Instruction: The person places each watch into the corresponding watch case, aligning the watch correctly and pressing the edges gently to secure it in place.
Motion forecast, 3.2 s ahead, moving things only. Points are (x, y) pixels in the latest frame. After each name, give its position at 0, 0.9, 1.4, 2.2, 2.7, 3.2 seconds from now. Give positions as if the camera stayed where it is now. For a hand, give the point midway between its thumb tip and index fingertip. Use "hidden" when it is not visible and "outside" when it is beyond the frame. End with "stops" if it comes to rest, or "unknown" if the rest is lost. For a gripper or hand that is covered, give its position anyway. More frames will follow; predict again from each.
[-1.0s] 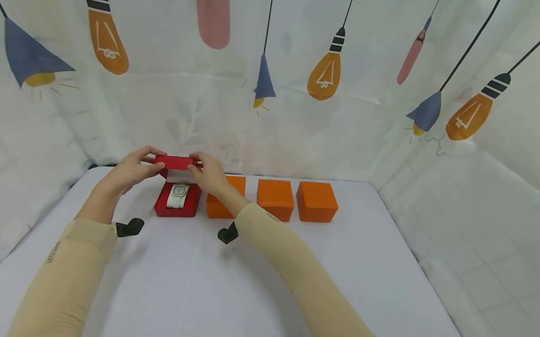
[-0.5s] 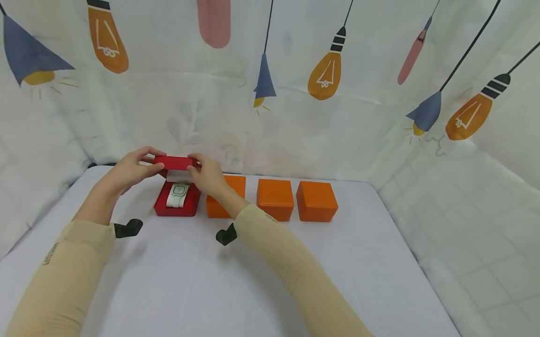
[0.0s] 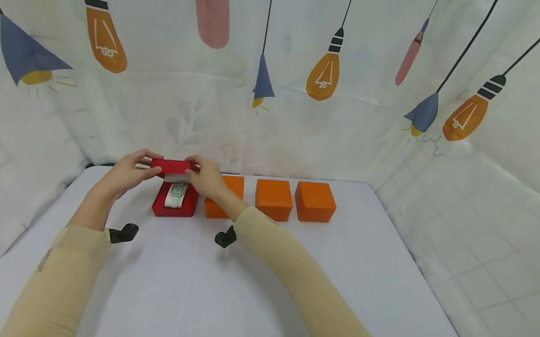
left hand: (150, 162) (149, 168) (151, 169) (150, 176) (150, 178) (150, 180)
right hand: (174, 164) (172, 170) (172, 172) (171, 177) (170, 180) (170, 182)

